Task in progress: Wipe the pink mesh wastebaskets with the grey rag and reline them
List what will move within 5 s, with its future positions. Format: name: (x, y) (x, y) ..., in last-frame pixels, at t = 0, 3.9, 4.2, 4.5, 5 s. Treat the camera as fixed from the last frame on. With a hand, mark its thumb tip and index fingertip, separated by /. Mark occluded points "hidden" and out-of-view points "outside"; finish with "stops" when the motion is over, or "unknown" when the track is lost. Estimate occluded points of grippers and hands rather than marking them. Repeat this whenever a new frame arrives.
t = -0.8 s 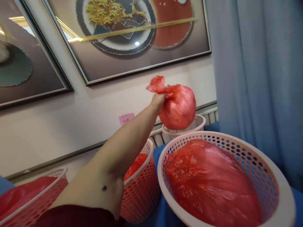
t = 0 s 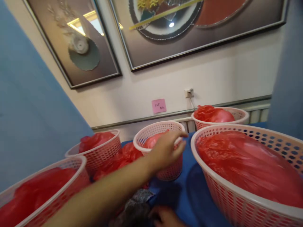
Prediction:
crumpled red plastic bag: (121, 164) (123, 182) stops
pink mesh wastebasket: (251, 177) (251, 177) (256, 183) (203, 168) (157, 140)
left hand: (183, 142)/(188, 137) (139, 191)/(142, 192) (140, 189)/(142, 191) (140, 190)/(142, 189) (139, 193)/(142, 192)

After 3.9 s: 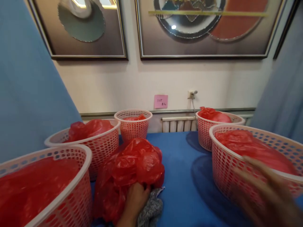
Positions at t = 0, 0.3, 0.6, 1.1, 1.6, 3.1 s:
pink mesh wastebasket: (253, 163) (259, 166) (220, 156) (168, 132) (171, 134) (171, 134)
pink mesh wastebasket: (45, 189) (45, 189) (45, 189) (45, 189) (45, 189) outside
left hand: (146, 185)/(148, 186) (147, 183)/(148, 185) (147, 183)/(148, 183) (145, 187)/(148, 186) (144, 184)/(147, 184) outside
right hand: (231, 193)/(230, 176) (281, 186)/(280, 176) (234, 159)/(238, 158) (167, 127)/(170, 127) (180, 122)/(180, 115) (183, 214)/(177, 207)

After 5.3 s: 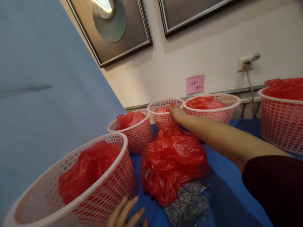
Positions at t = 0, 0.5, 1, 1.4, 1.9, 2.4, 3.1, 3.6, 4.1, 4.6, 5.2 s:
crumpled red plastic bag: (173, 163) (173, 163) (173, 163) (170, 156) (169, 159) (171, 169) (170, 167) (168, 160) (170, 167) (169, 173) (165, 170)
pink mesh wastebasket: (165, 113) (162, 114) (174, 102) stops
pink mesh wastebasket: (211, 110) (211, 110) (210, 117) (208, 116) (208, 115) (163, 132) (173, 118) (209, 114) (174, 118) (153, 136) (152, 135)
right hand: (169, 113)/(171, 111) (167, 112)/(167, 109) (191, 109)/(190, 102) (214, 114)/(217, 113) (216, 108)/(223, 107) (176, 133)/(181, 131) (189, 114)/(195, 114) (213, 108)/(217, 109) (191, 111)/(199, 110) (165, 139)/(165, 138) (205, 152)/(192, 141)

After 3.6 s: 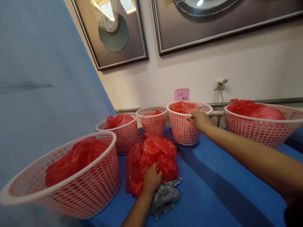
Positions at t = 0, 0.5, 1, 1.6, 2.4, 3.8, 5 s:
crumpled red plastic bag: (151, 161) (152, 168) (151, 172) (147, 169) (154, 168) stops
knotted, filled red plastic bag: (256, 110) (256, 110) (256, 110) (256, 110) (239, 109) (178, 111) (183, 110)
pink mesh wastebasket: (187, 123) (155, 123) (139, 137) (140, 135) stops
pink mesh wastebasket: (260, 125) (260, 125) (260, 125) (260, 125) (251, 130) (185, 127) (188, 125)
left hand: (158, 172)/(159, 168) (159, 172)/(159, 172) (159, 171)/(160, 167) (158, 169)/(157, 160) (164, 192)/(165, 185) (165, 191)/(165, 184) (177, 197)/(181, 191)
right hand: (189, 118)/(192, 119) (166, 118)/(171, 119) (147, 139)/(148, 138) (173, 149)/(165, 140) (253, 124)/(259, 128) (195, 129)/(189, 122) (213, 177)/(210, 174)

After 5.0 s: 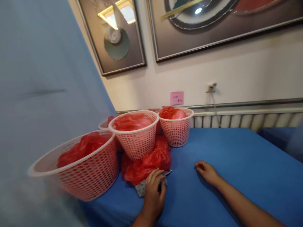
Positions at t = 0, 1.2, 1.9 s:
left hand: (163, 182)/(167, 178) (196, 162)/(197, 162) (208, 141)/(207, 148)
right hand: (198, 169)/(196, 167) (207, 167)/(206, 166) (254, 141)/(229, 143)

